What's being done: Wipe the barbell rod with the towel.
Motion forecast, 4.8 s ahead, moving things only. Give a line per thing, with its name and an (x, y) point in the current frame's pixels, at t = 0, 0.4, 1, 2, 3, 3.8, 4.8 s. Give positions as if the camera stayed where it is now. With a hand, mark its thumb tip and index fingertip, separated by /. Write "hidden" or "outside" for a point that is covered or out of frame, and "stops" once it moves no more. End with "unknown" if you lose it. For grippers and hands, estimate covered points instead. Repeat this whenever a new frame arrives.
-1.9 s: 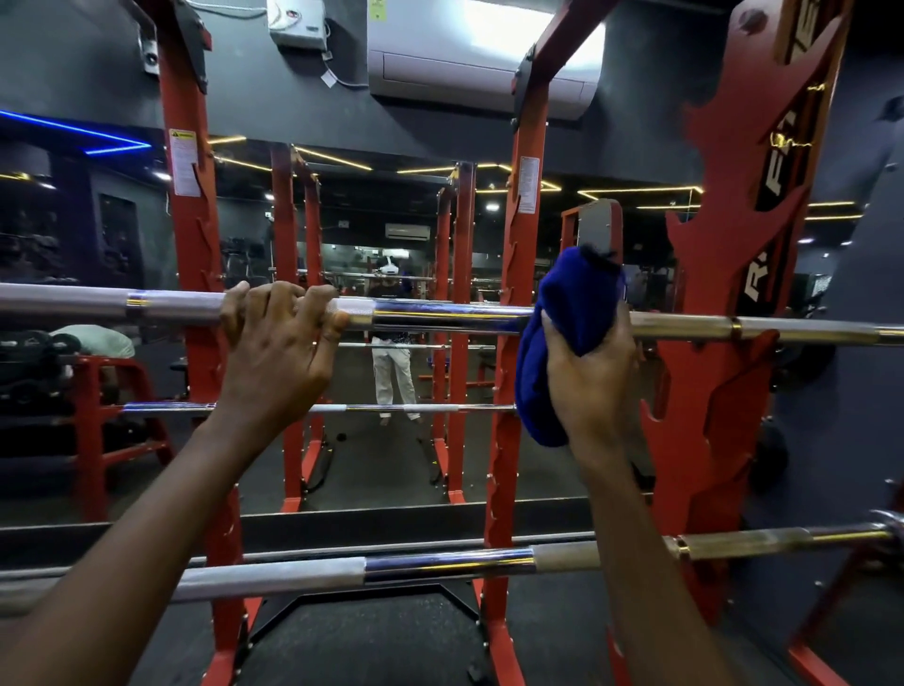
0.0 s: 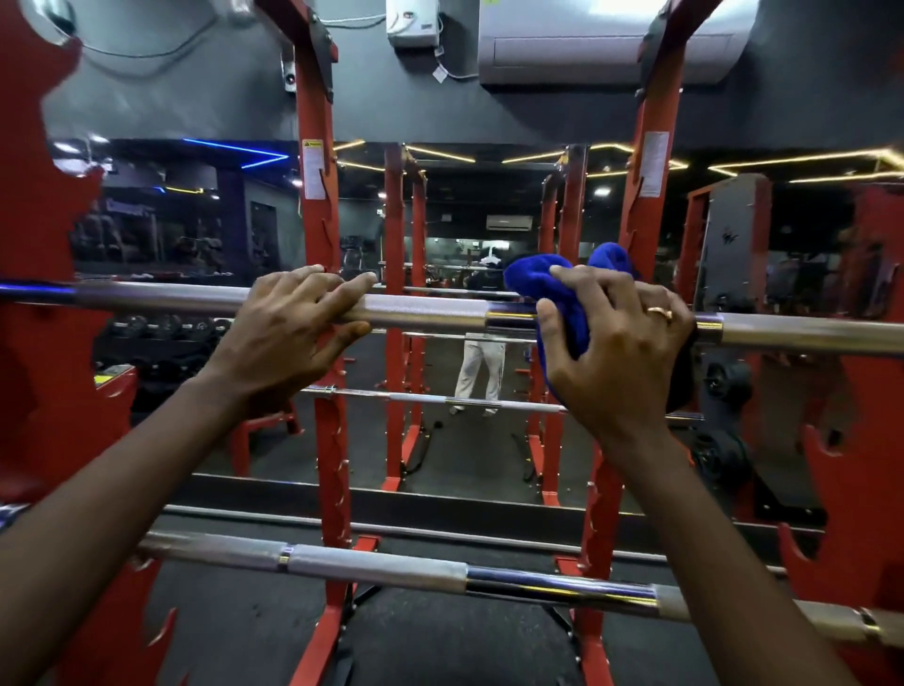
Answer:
blue and black towel: (593, 314) (567, 322) (529, 334) (454, 317) (379, 305) (370, 322) (238, 315)

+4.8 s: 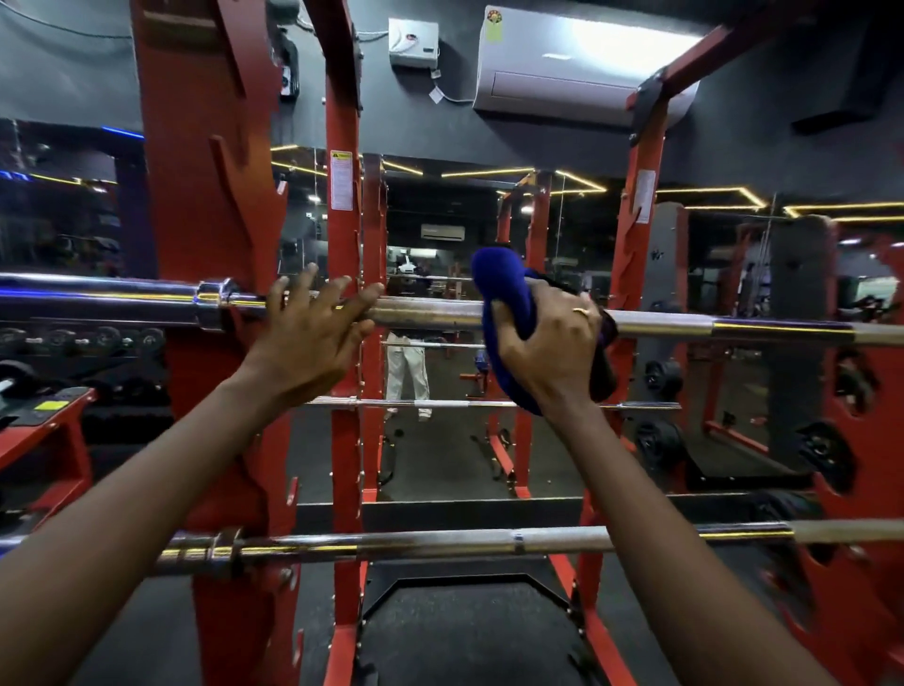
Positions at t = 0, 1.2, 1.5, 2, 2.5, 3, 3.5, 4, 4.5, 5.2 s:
blue and black towel: (534, 328) (483, 327) (450, 325) (433, 324) (405, 327) (317, 317) (344, 330) (291, 355) (175, 289) (137, 295)
left hand: (368, 322)/(372, 285) (349, 315)/(364, 284) (349, 318)/(358, 285) (321, 327)/(316, 270) (205, 318)/(209, 265) (156, 304)/(155, 260) (159, 306)/(162, 274) (150, 307)/(163, 266) outside outside
right hand: (495, 304)/(510, 291) (479, 291)/(492, 276) (425, 309)/(437, 279) (399, 283)/(410, 283) (355, 287)/(368, 274) (252, 290)/(269, 271) (329, 322)/(357, 323) (290, 316)/(308, 318) (133, 263)/(174, 255) (60, 276)/(133, 276)

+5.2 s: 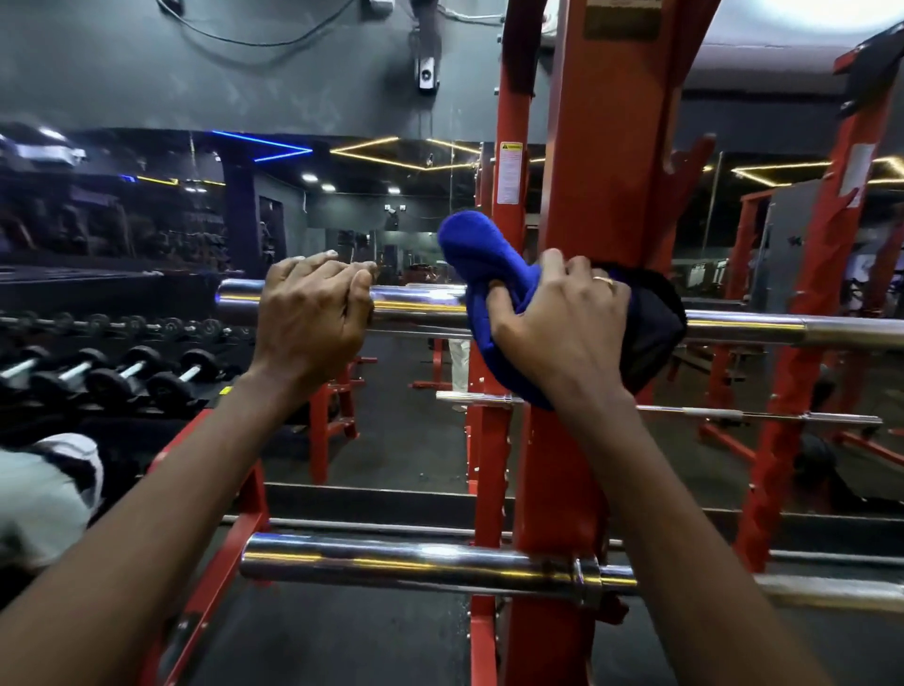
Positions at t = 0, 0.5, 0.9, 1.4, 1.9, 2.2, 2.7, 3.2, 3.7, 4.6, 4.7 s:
blue and black towel: (554, 311) (501, 314) (497, 310) (373, 312) (494, 312) (437, 315) (231, 300) (437, 335) (478, 319) (557, 320) (531, 310)
left hand: (358, 273)/(359, 269) (354, 320)/(341, 274) (293, 295)/(301, 268) (248, 306)/(271, 274) (248, 309)/(267, 276) (231, 310)/(248, 262) (152, 277)/(195, 252) (222, 303)/(260, 273) (265, 258)/(270, 303) (242, 300)/(271, 264) (235, 297)/(266, 257)
right hand: (490, 292)/(532, 289) (447, 303)/(483, 291) (461, 285)/(496, 290) (360, 307)/(393, 286) (466, 291)/(506, 288) (411, 295)/(442, 282) (215, 290)/(242, 276) (421, 332)/(461, 288) (469, 300)/(479, 303) (531, 307)/(575, 291) (507, 302)/(548, 293)

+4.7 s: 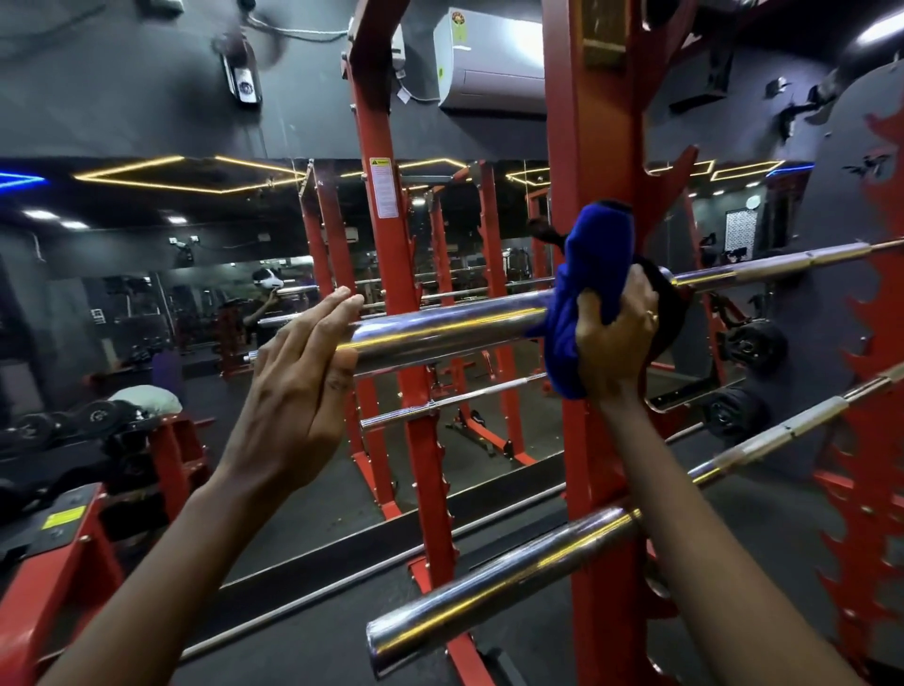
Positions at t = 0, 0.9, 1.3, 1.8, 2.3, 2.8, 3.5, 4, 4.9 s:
blue and black towel: (596, 297) (624, 301) (575, 307) (431, 341) (556, 310) (554, 317) (524, 318) (522, 327) (456, 340)
left hand: (344, 347)/(354, 295) (365, 311)/(363, 320) (355, 282)/(364, 320) unknown
right hand: (586, 293)/(595, 281) (615, 298)/(642, 270) (562, 296)/(567, 278) (401, 348)/(408, 304) (516, 307)/(528, 294) (540, 321)/(559, 281) (497, 319)/(506, 297) (500, 334)/(509, 285) (443, 334)/(447, 304)

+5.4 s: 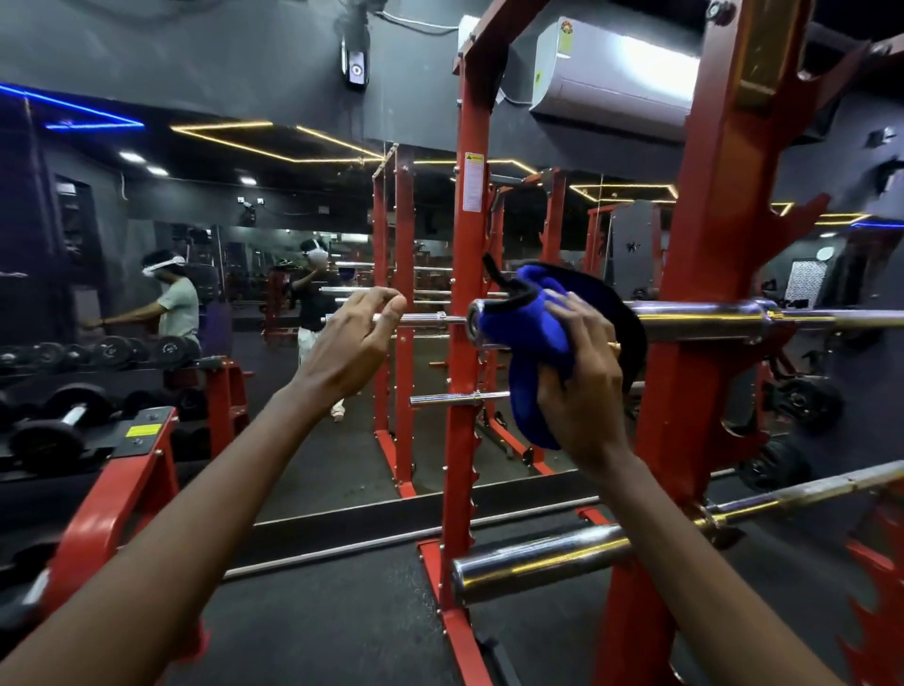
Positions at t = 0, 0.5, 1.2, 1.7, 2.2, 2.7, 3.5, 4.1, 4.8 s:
blue and black towel: (554, 347) (435, 392) (432, 363) (429, 355) (428, 362) (451, 383) (445, 398) (458, 398) (456, 396)
left hand: (399, 300)/(405, 303) (268, 365)/(265, 340) (292, 362)/(288, 342) (314, 349)/(313, 334) (345, 360)/(345, 348) (397, 388)/(397, 380) (416, 392)/(421, 397) (416, 393)/(421, 398) (414, 398)/(415, 393)
right hand: (547, 352)/(546, 304) (428, 393)/(418, 358) (436, 353)/(430, 345) (432, 345)/(426, 339) (432, 353)/(428, 346) (453, 375)/(450, 370) (445, 395)/(452, 390) (457, 397)/(464, 391) (455, 393)/(463, 389)

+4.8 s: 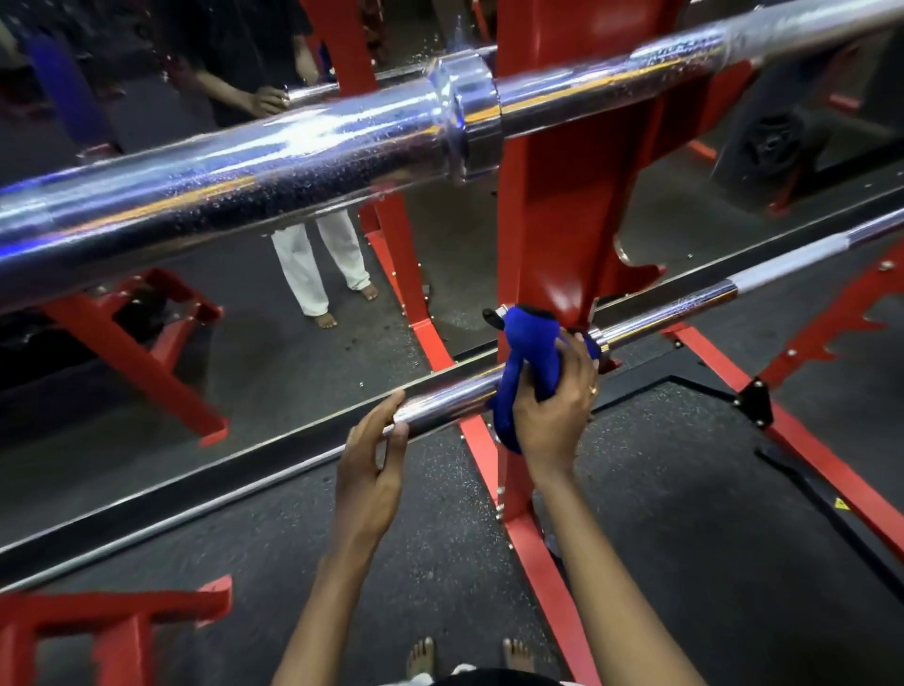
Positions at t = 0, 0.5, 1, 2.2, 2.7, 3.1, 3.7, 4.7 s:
blue and black towel: (533, 371) (502, 418) (460, 482) (553, 384) (588, 380) (476, 397) (518, 404) (637, 346)
left hand: (402, 425)/(403, 394) (379, 416)/(397, 396) (378, 410)/(403, 395) (462, 435)/(436, 393) (468, 412)/(446, 419) (395, 375)/(430, 384) (444, 393)/(423, 374) (512, 400)/(481, 379)
right hand: (529, 365)/(549, 338) (530, 385)/(502, 391) (474, 461)/(466, 448) (545, 382)/(567, 336) (597, 370)/(610, 335) (458, 424)/(464, 365) (542, 405)/(553, 359) (620, 326)/(634, 313)

